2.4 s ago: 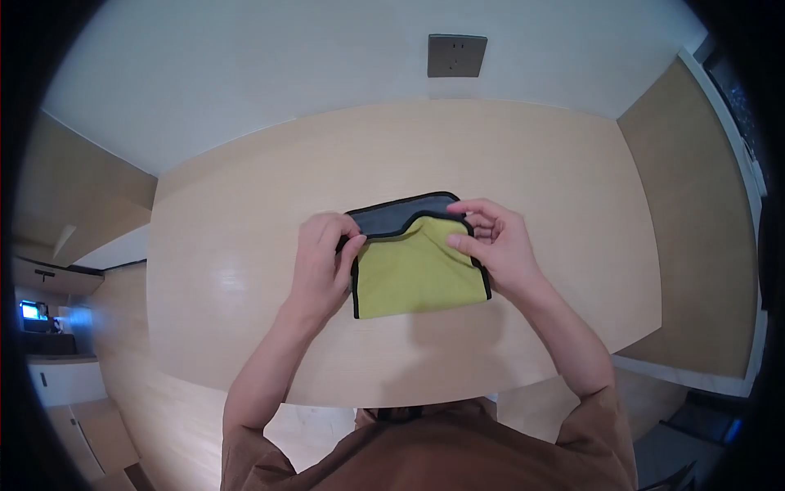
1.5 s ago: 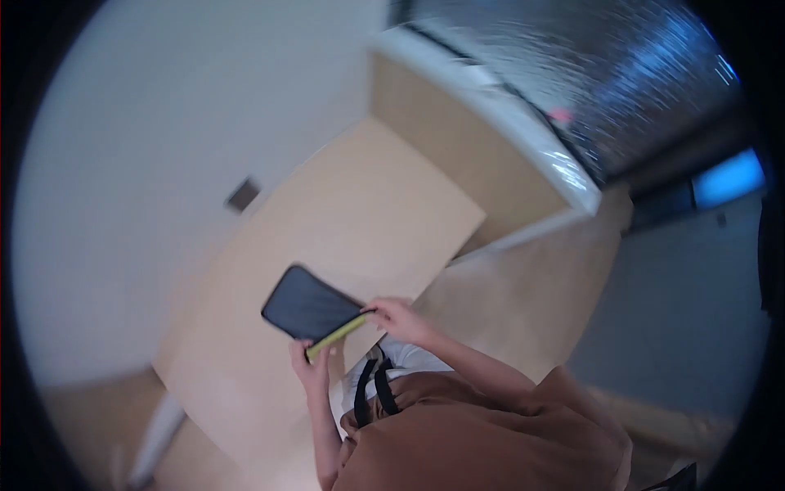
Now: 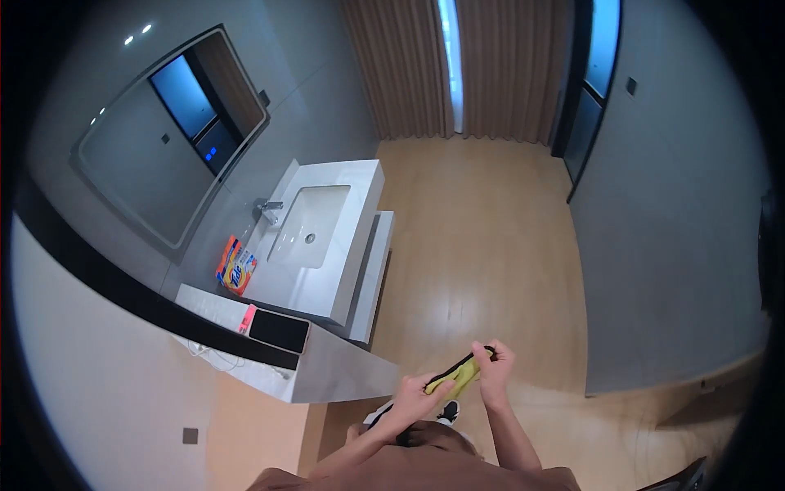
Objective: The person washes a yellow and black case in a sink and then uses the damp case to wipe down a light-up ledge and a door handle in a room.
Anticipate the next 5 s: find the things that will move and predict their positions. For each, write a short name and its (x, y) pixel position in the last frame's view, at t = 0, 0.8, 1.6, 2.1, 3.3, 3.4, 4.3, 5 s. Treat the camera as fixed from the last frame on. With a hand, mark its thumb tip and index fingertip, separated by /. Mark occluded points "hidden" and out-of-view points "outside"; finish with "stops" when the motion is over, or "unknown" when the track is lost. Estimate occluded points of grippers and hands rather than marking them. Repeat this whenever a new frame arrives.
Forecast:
yellow-green and gray cloth: (457, 374) (391, 188) (331, 202) (313, 225) (299, 235) (303, 239) (317, 228) (305, 236)
left hand: (450, 381)/(447, 377) (396, 171)/(398, 173) (280, 219)/(283, 223) (259, 211)/(267, 211) (285, 240)/(293, 242) (286, 244)/(294, 247) (298, 248)/(299, 250) (293, 237)/(299, 243)
right hand: (475, 348)/(480, 360) (405, 211)/(399, 188) (324, 210)/(325, 212) (308, 223)/(307, 223) (296, 233)/(297, 232) stops

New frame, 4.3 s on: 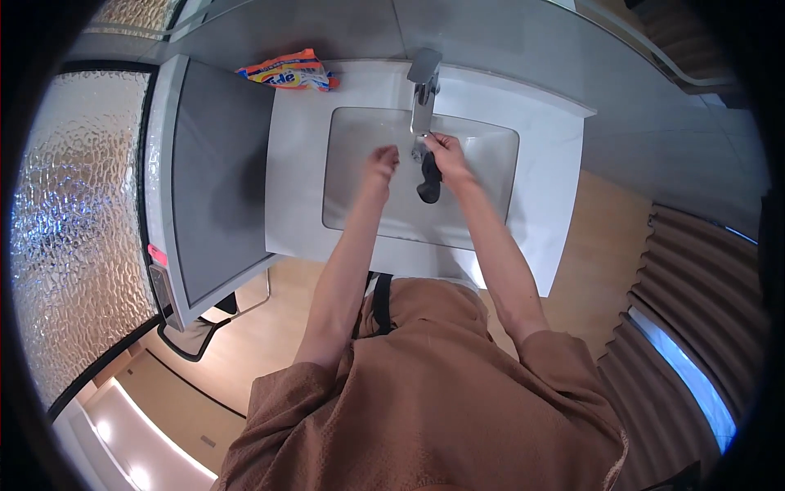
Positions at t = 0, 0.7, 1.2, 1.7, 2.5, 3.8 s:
yellow-green and gray cloth: (429, 180) (413, 157) (407, 167) (415, 165) stops
left hand: (392, 147)/(392, 145) (401, 141)/(399, 147) (398, 159)/(397, 152) (400, 150)/(401, 150) (410, 152)/(401, 148) (389, 143)/(390, 134)
right hand: (421, 141)/(418, 145) (423, 140)/(425, 140) (427, 145)/(435, 122) (430, 148)/(433, 142) (428, 155)/(433, 149) (422, 139)/(424, 138)

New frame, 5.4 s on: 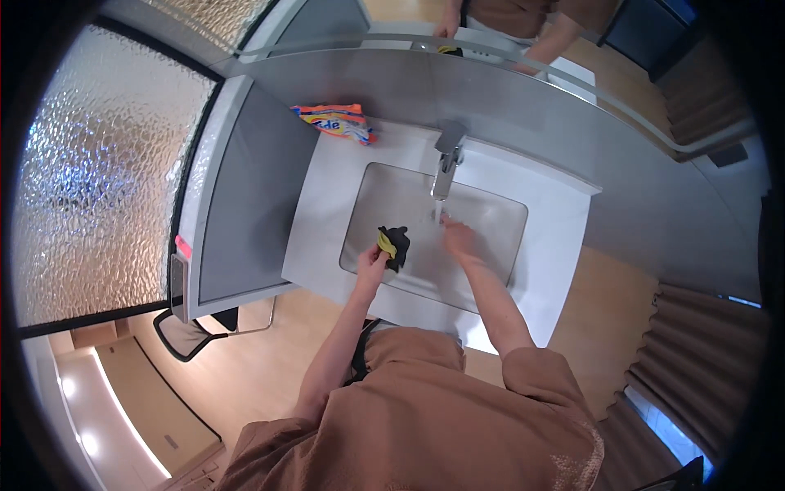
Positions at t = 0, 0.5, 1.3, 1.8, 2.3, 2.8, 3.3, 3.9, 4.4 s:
yellow-green and gray cloth: (392, 247) (405, 231) (425, 227) (422, 215) (428, 208) (430, 223) (424, 235) (429, 234) (429, 226)
left hand: (390, 252)/(393, 249) (399, 230)/(403, 225) (420, 217)/(426, 221) (418, 211)/(419, 210) (401, 194)/(403, 195) (423, 210)/(418, 206) (422, 210)/(420, 219) stops
right hand: (448, 231)/(442, 218) (432, 213)/(437, 212) (442, 219)/(446, 223) (434, 222)/(433, 217) (460, 212)/(453, 208) (439, 214)/(436, 210) (433, 202)/(434, 203) stops

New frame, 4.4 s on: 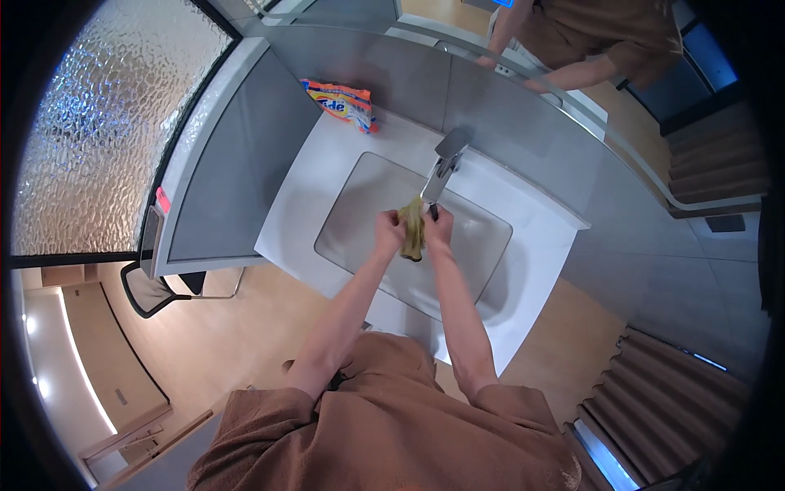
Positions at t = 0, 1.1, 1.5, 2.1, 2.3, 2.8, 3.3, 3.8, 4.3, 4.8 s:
yellow-green and gray cloth: (412, 228) (419, 227) (415, 229) (412, 211) (425, 233) (412, 252) (422, 239) (430, 228) (420, 228) (411, 211)
left hand: (404, 213)/(403, 218) (409, 216)/(411, 223) (410, 222)/(410, 222) (408, 206)/(405, 201) (430, 196)/(433, 199) (429, 197)/(438, 207) (453, 252)/(460, 254) (421, 242)/(426, 232) (407, 214)/(418, 216) (395, 200)/(400, 198)
right hand: (424, 210)/(425, 211) (426, 204)/(432, 212) (426, 208)/(424, 218) (404, 208)/(413, 215) (415, 208)/(421, 211) (410, 216)/(414, 206) (387, 223)/(387, 222) (403, 232)/(403, 225) (427, 212)/(433, 208) (432, 214)/(435, 206)

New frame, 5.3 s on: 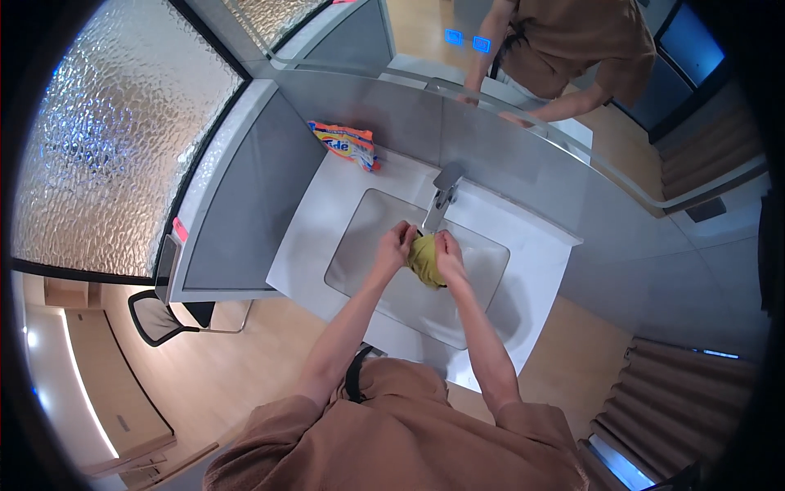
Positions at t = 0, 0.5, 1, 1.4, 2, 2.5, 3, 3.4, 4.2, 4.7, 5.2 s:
yellow-green and gray cloth: (426, 260) (419, 244) (413, 250) (430, 247) (428, 255) (416, 267) (450, 266) (441, 258) (434, 271) (420, 250) (428, 249)
left hand: (415, 228)/(408, 233) (410, 239)/(402, 234) (391, 241)/(380, 233) (385, 257)/(376, 249) (390, 252)/(386, 224) (373, 254)/(371, 251) (402, 260)/(407, 255) (406, 252)/(405, 243) (382, 252)/(391, 246) (377, 244)/(383, 212) (379, 243)/(378, 209)
right hand: (438, 234)/(437, 239) (441, 250)/(444, 247) (454, 252)/(455, 249) (489, 230)/(486, 232) (477, 244)/(467, 244) (444, 268)/(447, 264) (479, 248)/(478, 247) (456, 250)/(462, 238) (498, 269)/(497, 270) (481, 261)/(477, 248) (488, 262)/(495, 248)

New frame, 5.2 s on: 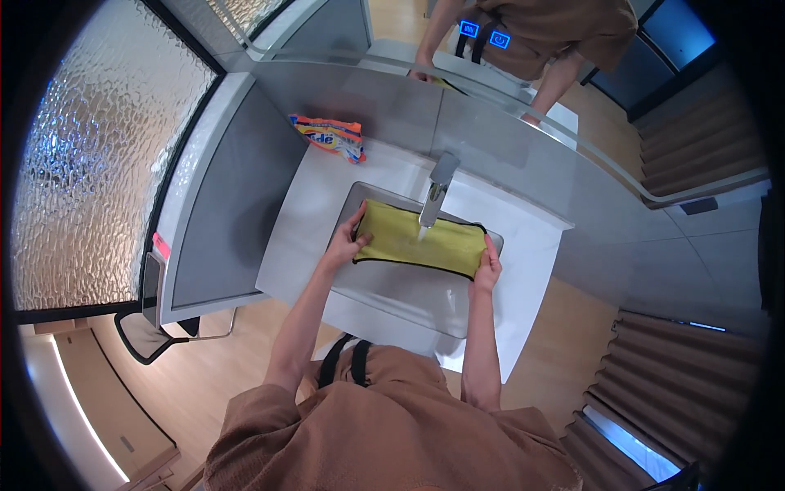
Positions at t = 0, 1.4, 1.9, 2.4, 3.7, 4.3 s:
yellow-green and gray cloth: (421, 241) (409, 238) (402, 251) (416, 246) (406, 247) (419, 251)
left hand: (370, 239)/(366, 204) (403, 229)/(407, 220) (394, 230)/(394, 222) (402, 228)/(395, 217) (396, 229)/(394, 225) (420, 252)/(420, 237)
right hand: (481, 250)/(486, 235) (440, 248)/(437, 248) (432, 227)/(430, 235) (423, 231)/(426, 237) (423, 228)/(429, 239) (422, 230)/(426, 232)

